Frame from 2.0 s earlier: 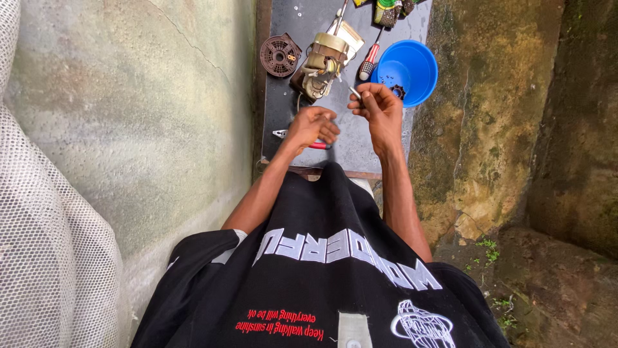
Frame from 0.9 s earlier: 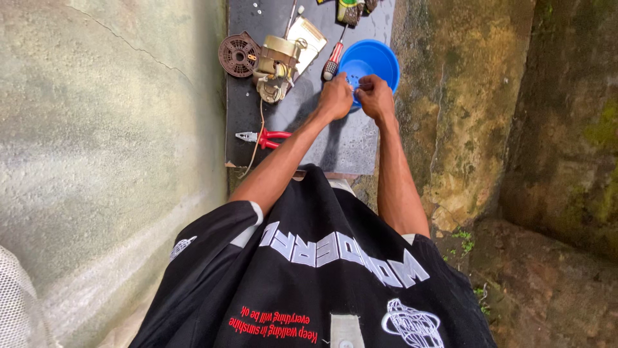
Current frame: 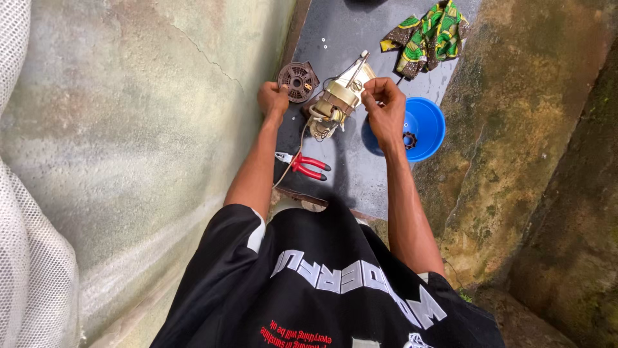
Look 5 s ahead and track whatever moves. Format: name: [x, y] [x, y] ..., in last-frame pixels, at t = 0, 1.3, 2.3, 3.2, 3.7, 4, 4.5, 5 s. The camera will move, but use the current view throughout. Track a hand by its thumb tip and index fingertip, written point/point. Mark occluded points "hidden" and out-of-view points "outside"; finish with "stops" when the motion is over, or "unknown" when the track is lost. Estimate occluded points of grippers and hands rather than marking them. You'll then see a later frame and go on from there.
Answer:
round brown vented cover plate: [297, 82] [373, 92] [357, 97] [360, 98] [412, 98] [409, 98] [404, 100] [423, 101]
fan motor with gold base: [334, 103] [334, 103] [334, 103] [334, 103] [334, 103] [334, 103] [333, 122] [327, 114]
small tan loop-shaped piece: [307, 86] [386, 105] hidden [390, 116] hidden hidden hidden hidden
left hand: [286, 85]/[281, 88] [344, 91]/[335, 91] [326, 84]/[318, 88] [325, 85]/[325, 87] [294, 81]/[297, 75] [303, 142]/[301, 112] [321, 126]/[311, 99] [325, 121]/[317, 96]
right hand: [363, 93]/[366, 88] [374, 95]/[383, 82] [390, 97]/[382, 92] [395, 98]/[382, 94] [419, 101]/[414, 98] [416, 99]/[408, 96] [423, 99]/[406, 100] [428, 107]/[421, 106]

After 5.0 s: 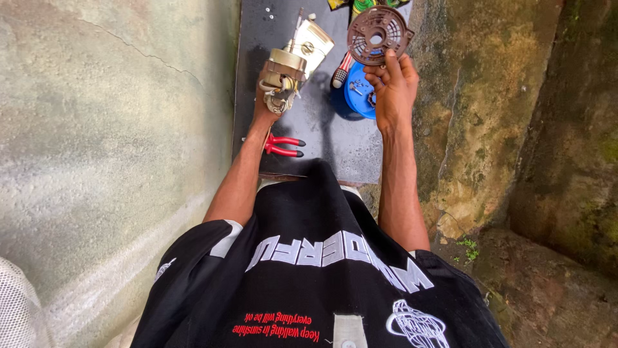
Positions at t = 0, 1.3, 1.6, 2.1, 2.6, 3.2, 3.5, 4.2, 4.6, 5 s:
round brown vented cover plate: [378, 37] [324, 75] [323, 78] [317, 81] [306, 98] [368, 80] [357, 82] [338, 76] [341, 73] [348, 72]
fan motor with gold base: [286, 75] [269, 67] [269, 67] [269, 67] [269, 67] [269, 67] [283, 66] [285, 75] [281, 78] [290, 83]
left hand: [296, 94]/[283, 69] [268, 106]/[265, 105] [265, 107]/[264, 107] [269, 105]/[267, 103] [279, 103]/[289, 105] [299, 109]/[295, 106] [290, 89]/[277, 69] [296, 85]/[275, 60] [296, 90]/[291, 72] [301, 95]/[297, 78]
right hand: [391, 52]/[385, 53] [337, 84]/[333, 86] [335, 86]/[332, 86] [330, 89]/[326, 89] [324, 98]/[318, 101] [384, 86]/[376, 86] [378, 83]/[366, 81] [354, 80]/[353, 84] [356, 74]/[357, 71] [360, 79]/[365, 64]

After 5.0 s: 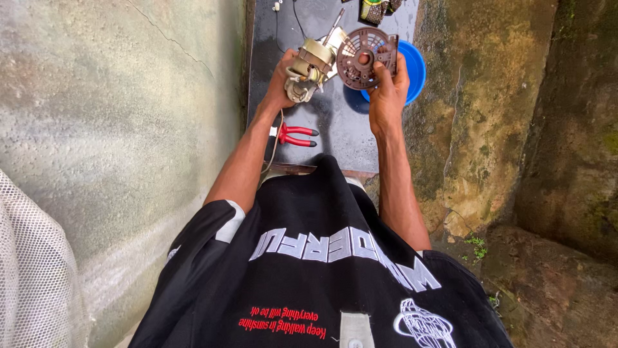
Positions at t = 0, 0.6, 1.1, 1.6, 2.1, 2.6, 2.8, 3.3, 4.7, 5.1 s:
round brown vented cover plate: [365, 59] [407, 83] [406, 104] [410, 55] [390, 89] [400, 77] [368, 71] [357, 52] [290, 72] [240, 164]
fan motor with gold base: [312, 66] [296, 58] [298, 64] [318, 64] [321, 58] [322, 58] [325, 48] [313, 44] [297, 136] [297, 136]
brown cylindrical motor housing: hidden hidden hidden hidden hidden hidden hidden hidden outside [322, 11]
blue plastic bowl: [395, 74] [395, 74] [406, 79] [414, 26] [366, 32] stops
screwdriver with red and white handle: [359, 43] [359, 43] [359, 43] [359, 43] [430, 59] [438, 46] hidden hidden [367, 37] [367, 37]
left hand: [315, 86]/[311, 69] [295, 85]/[286, 55] [289, 84]/[280, 59] [311, 96]/[307, 76] [316, 84]/[306, 74] [310, 82]/[301, 77] [310, 78]/[305, 68] [300, 81]/[288, 55] [278, 67]/[278, 70] [228, 158]/[229, 152]
right hand: [378, 65]/[382, 50] [422, 78]/[414, 74] [417, 102]/[410, 101] [423, 52]/[415, 54] [408, 82]/[409, 75] [418, 66]/[407, 68] [380, 55]/[377, 71] [370, 37]/[360, 48] [368, 11]/[364, 7] [326, 30]/[349, 6]

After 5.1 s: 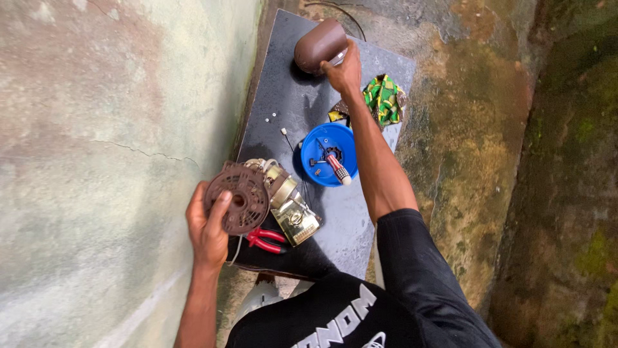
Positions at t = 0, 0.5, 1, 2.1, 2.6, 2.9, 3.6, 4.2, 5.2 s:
round brown vented cover plate: [238, 199] [252, 196] [298, 180] [265, 156] [242, 98] [239, 89] [248, 84] [274, 112] [266, 112]
fan motor with gold base: [279, 191] [279, 191] [279, 191] [279, 191] [279, 191] [289, 107] [288, 109] [293, 124] [301, 135]
brown cylindrical motor housing: [320, 46] [326, 77] [341, 85] [298, 87] [255, 52] [243, 49] [243, 47] [284, 75] [283, 74]
left hand: [226, 194]/[227, 187] [244, 193]/[236, 159] [321, 141]/[280, 72] [248, 103]/[286, 106] [215, 56]/[230, 85] [207, 57]/[233, 53] [220, 57]/[231, 56] [264, 81]/[263, 64] [264, 81]/[261, 58]
right hand: [323, 63]/[345, 42] [353, 78]/[349, 85] [343, 130]/[346, 120] [289, 131]/[323, 71] [302, 111]/[324, 49] [305, 109]/[322, 64] [309, 112]/[324, 71] [306, 115]/[320, 74] [320, 112]/[326, 84]

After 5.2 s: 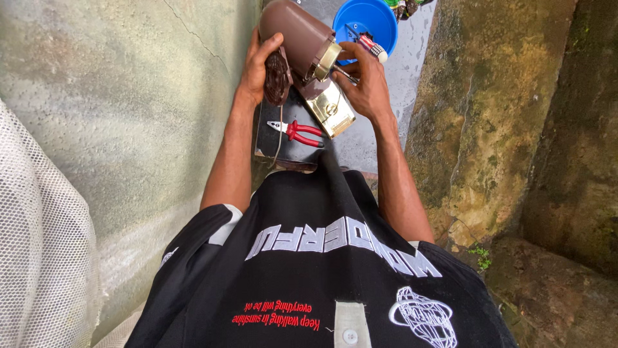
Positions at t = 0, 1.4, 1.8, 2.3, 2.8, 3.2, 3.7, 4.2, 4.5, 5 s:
round brown vented cover plate: [276, 76] [277, 68] [265, 60] [271, 56] [289, 73] [278, 72] [273, 68] [267, 67] [269, 70] [286, 83]
fan motor with gold base: [325, 64] [328, 58] [326, 53] [325, 55] [331, 63] [328, 57] [321, 50] [312, 51] [314, 65] [327, 86]
brown cylindrical motor housing: [295, 36] [300, 31] [278, 26] [289, 30] [311, 36] [297, 35] [293, 29] [288, 29] [289, 29] [310, 38]
left hand: [276, 40]/[273, 18] [282, 28]/[280, 16] [261, 24]/[265, 18] [264, 24]/[278, 26] [293, 39]/[285, 11] [274, 31]/[281, 18] [270, 28]/[274, 46] [264, 22]/[276, 44] [267, 29]/[284, 41] [295, 47]/[284, 15]
right hand: [333, 76]/[341, 46] [332, 69]/[342, 47] [337, 68]/[342, 51] [336, 70]/[342, 53] [336, 68]/[343, 51] [332, 70]/[345, 42] [315, 51]/[317, 47] [311, 51]/[314, 47] [315, 55]/[320, 51] [332, 78]/[358, 34]

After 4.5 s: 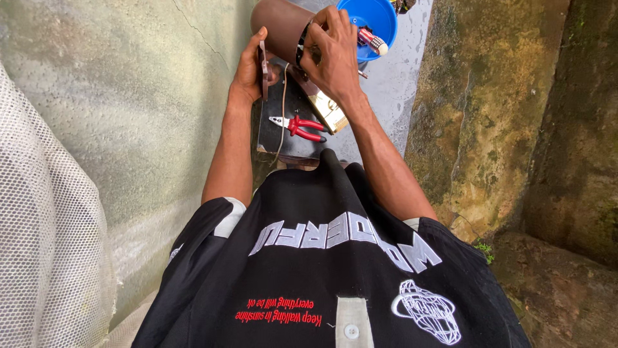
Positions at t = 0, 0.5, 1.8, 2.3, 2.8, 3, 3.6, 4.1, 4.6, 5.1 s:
round brown vented cover plate: [265, 71] [282, 82] [284, 77] [280, 72] [274, 97] [284, 102] [288, 114] [291, 115] [292, 117] [282, 115]
fan motor with gold base: [309, 63] [323, 84] [334, 58] [329, 48] [305, 57] [300, 70] [299, 78] [305, 76] [305, 79] [295, 80]
brown cylindrical motor housing: [283, 29] [304, 36] [307, 36] [302, 31] [299, 63] [303, 70] [301, 77] [306, 78] [305, 80] [293, 83]
left hand: [261, 30]/[279, 41] [290, 46]/[277, 15] [289, 37]/[288, 25] [279, 30]/[286, 54] [270, 60]/[299, 73] [273, 70]/[304, 84] [287, 85]/[295, 85] [298, 88]/[301, 89] [298, 90]/[302, 89] [283, 92]/[299, 97]
right hand: [310, 53]/[315, 49] [328, 75]/[352, 30] [306, 87]/[332, 47] [319, 68]/[324, 57] [326, 86]/[330, 74] [328, 90]/[328, 76] [329, 93]/[328, 76] [330, 98]/[330, 79] [329, 97]/[329, 80] [328, 95]/[325, 80]

